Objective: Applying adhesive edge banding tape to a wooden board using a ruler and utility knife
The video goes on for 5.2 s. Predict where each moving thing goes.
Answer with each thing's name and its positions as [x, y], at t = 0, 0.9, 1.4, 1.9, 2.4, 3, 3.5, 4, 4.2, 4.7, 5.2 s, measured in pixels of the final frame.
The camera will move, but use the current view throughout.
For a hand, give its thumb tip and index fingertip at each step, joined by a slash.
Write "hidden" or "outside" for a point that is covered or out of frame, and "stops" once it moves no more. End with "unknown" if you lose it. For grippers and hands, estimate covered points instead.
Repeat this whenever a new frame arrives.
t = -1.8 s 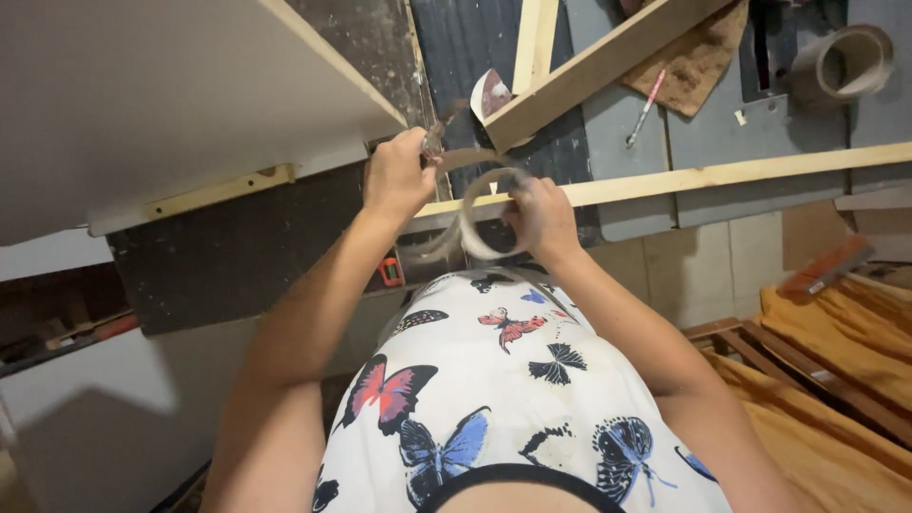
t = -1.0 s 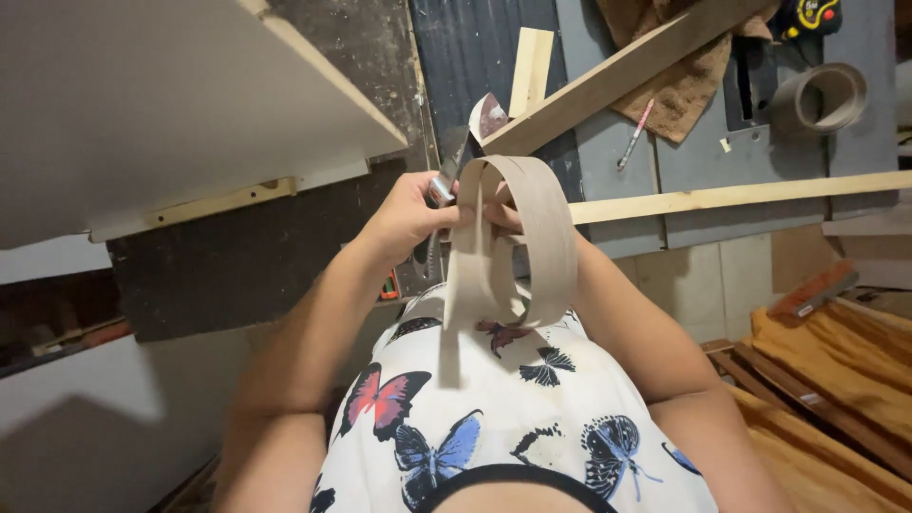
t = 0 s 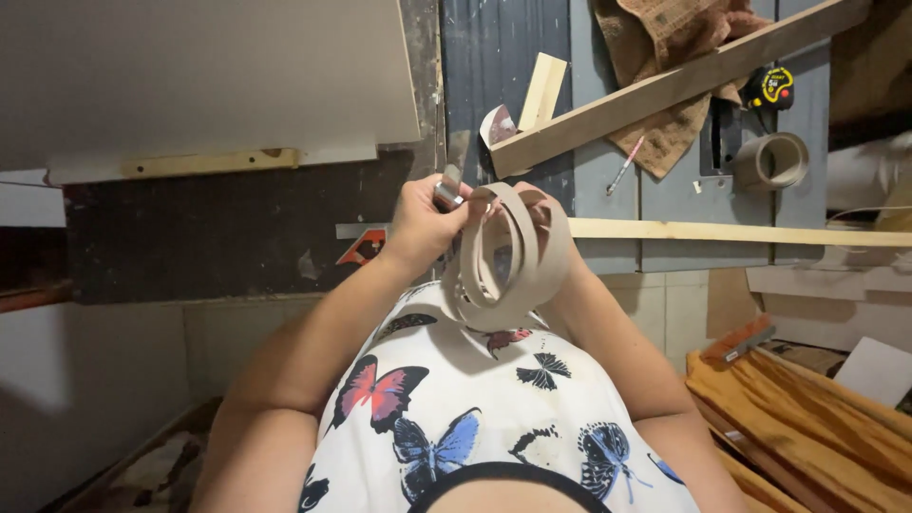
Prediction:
silver and black utility knife: [450, 182] [464, 190] [462, 193] [453, 201] [471, 184] [458, 221] [449, 218] [353, 210] [361, 217] [340, 214] [156, 265]
curled beige edge banding strip: [506, 256] [509, 275] [514, 269] [517, 261] [499, 270] [493, 288] [465, 292] [450, 293] [436, 290] [464, 281] [445, 274]
left hand: [478, 204]/[475, 200] [472, 214]/[472, 216] [474, 222]/[472, 221] [494, 233]/[479, 229] [481, 227]/[483, 221] [467, 235]/[474, 237] [484, 242]/[482, 235] [404, 228]/[396, 226] [420, 227]/[417, 224] [382, 209]/[383, 207] [194, 243]/[181, 240]
right hand: [492, 217]/[502, 204] [483, 231]/[491, 229] [480, 231]/[487, 226] [482, 237]/[483, 242] [515, 240]/[503, 236] [484, 250]/[493, 241] [487, 257]/[486, 254] [519, 279]/[512, 277] [525, 244]/[523, 240] [544, 302]/[543, 224] [592, 242]/[586, 232]

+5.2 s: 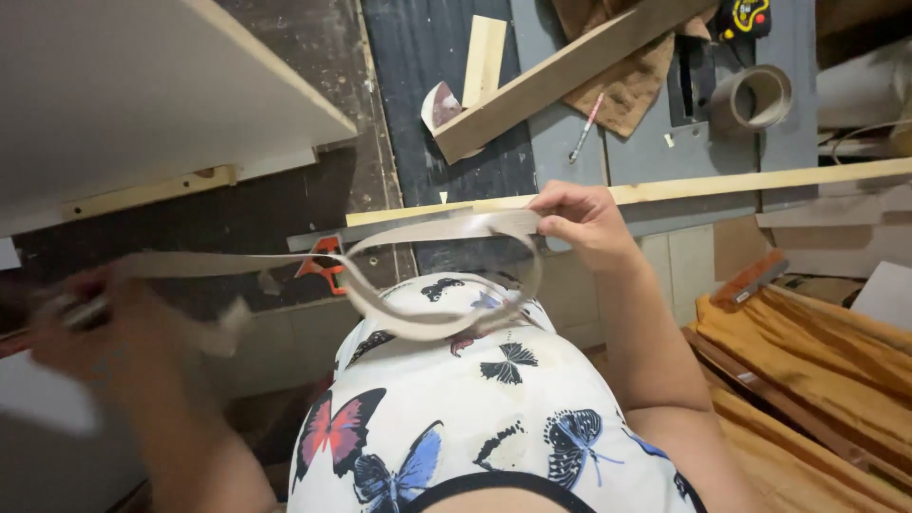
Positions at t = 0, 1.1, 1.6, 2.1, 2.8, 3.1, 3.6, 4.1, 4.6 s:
silver and black utility knife: [80, 311] [301, 196] [253, 215] [334, 246] [364, 236] [417, 231] [398, 215] [379, 195] [295, 197]
curled beige edge banding strip: [385, 278] [414, 229] [434, 208] [388, 228] [414, 244] [493, 274] [474, 257] [472, 246] [456, 275]
left hand: [119, 281]/[103, 281] [356, 193]/[352, 193] [317, 200]/[309, 197] [372, 264]/[363, 248] [408, 240]/[383, 222] [467, 230]/[452, 215] [436, 213]/[439, 213] [449, 208]/[437, 217] [389, 177]/[379, 200]
right hand: [538, 223]/[530, 212] [465, 257]/[454, 248] [449, 224]/[445, 216] [384, 250]/[401, 215] [443, 250]/[430, 224] [496, 224]/[491, 217] [473, 228]/[473, 234] [447, 211]/[457, 222] [434, 257]/[447, 241]

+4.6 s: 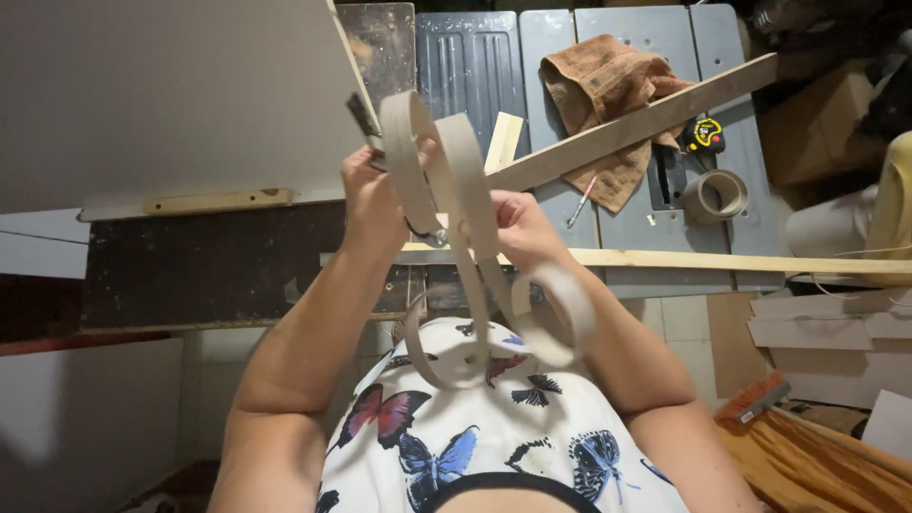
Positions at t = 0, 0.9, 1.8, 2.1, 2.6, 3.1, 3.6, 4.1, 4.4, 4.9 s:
silver and black utility knife: [373, 140] [422, 223] [417, 271] [391, 277] [369, 268] [391, 255] [420, 238] [455, 283] [453, 297] [481, 273]
curled beige edge banding strip: [470, 235] [452, 267] [472, 241] [477, 238] [492, 244] [504, 246] [533, 251] [532, 240] [524, 246] [530, 252]
orange combination square with steel ruler: [347, 272] [347, 272] [349, 267] [330, 266] [361, 280] [384, 270] [411, 235] stops
left hand: [437, 137]/[427, 154] [424, 239]/[423, 238] [416, 284]/[421, 266] [380, 284]/[389, 277] [364, 240]/[368, 235] [384, 239]/[399, 223] [483, 257]/[498, 209] [509, 287]/[511, 275] [499, 286]/[500, 281] [478, 281]/[469, 286]
right hand: [453, 229]/[465, 220] [453, 269]/[460, 267] [452, 263]/[471, 239] [456, 272]/[478, 235] [511, 272]/[518, 245] [511, 295]/[524, 245] [504, 291]/[519, 249] [511, 284]/[531, 262] [529, 275]/[536, 268] [532, 275]/[553, 239]

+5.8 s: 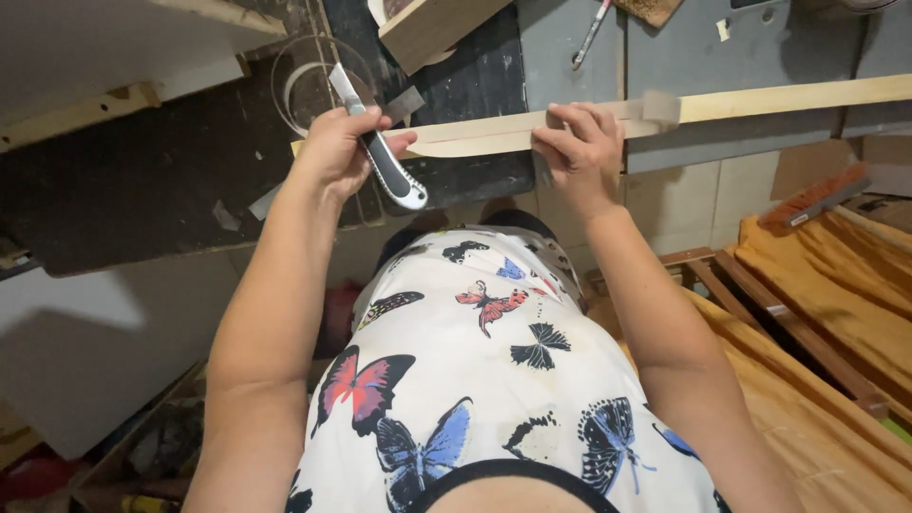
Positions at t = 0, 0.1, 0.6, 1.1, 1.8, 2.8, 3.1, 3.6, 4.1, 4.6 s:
silver and black utility knife: [378, 147] [377, 146] [372, 107] [329, 158] [391, 178] [403, 154] [407, 154] hidden hidden hidden
curled beige edge banding strip: [477, 137] [478, 137] [472, 138] [457, 144] [489, 138] [523, 131] [526, 131] [521, 128] [519, 132] [532, 137]
left hand: [381, 113]/[371, 115] [378, 109]/[373, 110] [386, 125]/[356, 106] [341, 131]/[332, 123] [456, 127]/[436, 166] [513, 133]/[494, 138] [499, 137]/[489, 140] [472, 147]/[483, 137] [472, 138]/[473, 145] [443, 139]/[438, 129]
right hand: [535, 140]/[534, 133] [533, 141]/[532, 133] [531, 143]/[525, 132] [529, 146]/[516, 142] [529, 147]/[530, 135] [531, 144]/[540, 136] [533, 143]/[541, 135] [547, 94]/[563, 66] [546, 90]/[567, 49] [564, 88]/[580, 54]

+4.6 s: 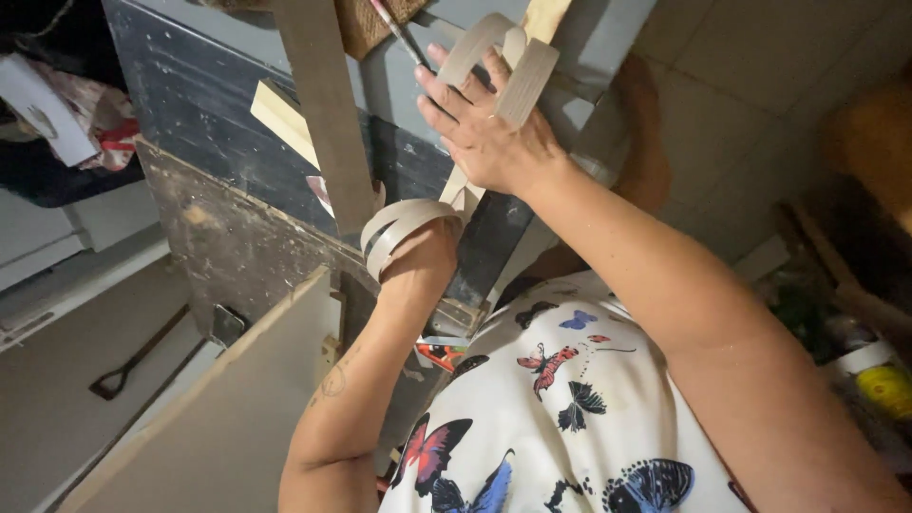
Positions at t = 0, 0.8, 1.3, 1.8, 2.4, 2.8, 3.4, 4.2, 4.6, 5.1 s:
silver and black utility knife: hidden hidden hidden hidden hidden hidden hidden [451, 253] [442, 261] [416, 230]
curled beige edge banding strip: [462, 188] [464, 194] [465, 197] [464, 200] [464, 203] [463, 203] [463, 202] [461, 204] [458, 205] [446, 215]
left hand: [443, 233]/[439, 226] [444, 228]/[443, 233] [451, 234]/[455, 234] [449, 257]/[445, 238] [449, 256]/[444, 232] [413, 255]/[431, 236] [433, 270]/[432, 253] [415, 286]/[422, 259] [426, 270]/[420, 260] [413, 262]/[410, 256]
right hand: [439, 129]/[416, 96] [442, 132]/[421, 100] [446, 134]/[424, 101] [450, 135]/[426, 103] [452, 138]/[424, 103] [450, 137]/[422, 103] [453, 136]/[423, 98] [449, 128]/[424, 96] [450, 131]/[428, 91] [463, 206]/[456, 168]

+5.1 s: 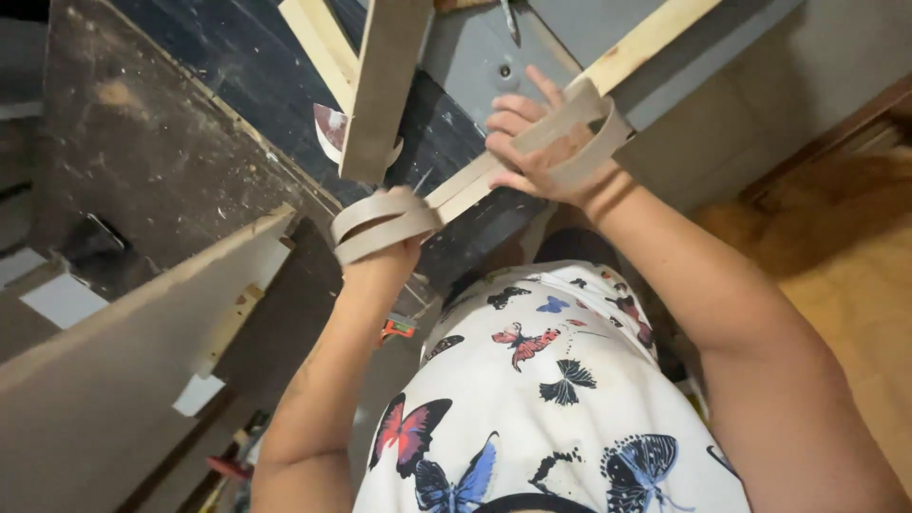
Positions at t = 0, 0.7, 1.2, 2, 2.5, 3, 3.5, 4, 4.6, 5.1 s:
silver and black utility knife: [424, 190] [424, 105] [392, 167] [441, 218] [427, 124] [404, 187] stops
curled beige edge banding strip: [465, 185] [455, 178] [528, 200] [617, 42] outside outside [510, 132] [375, 276] [294, 450] outside
curled beige edge banding strip: hidden hidden [393, 245] [413, 191] [438, 104] [488, 74] stops
left hand: [411, 220]/[408, 213] [431, 141]/[422, 138] [441, 164]/[447, 153] [425, 132]/[444, 116] [439, 129]/[429, 128] [447, 114]/[430, 88] [420, 204]/[343, 120] [339, 364]/[317, 354] outside/[234, 506] outside
right hand: [487, 181]/[496, 144] [470, 146]/[468, 103] [461, 164]/[471, 181] outside unknown

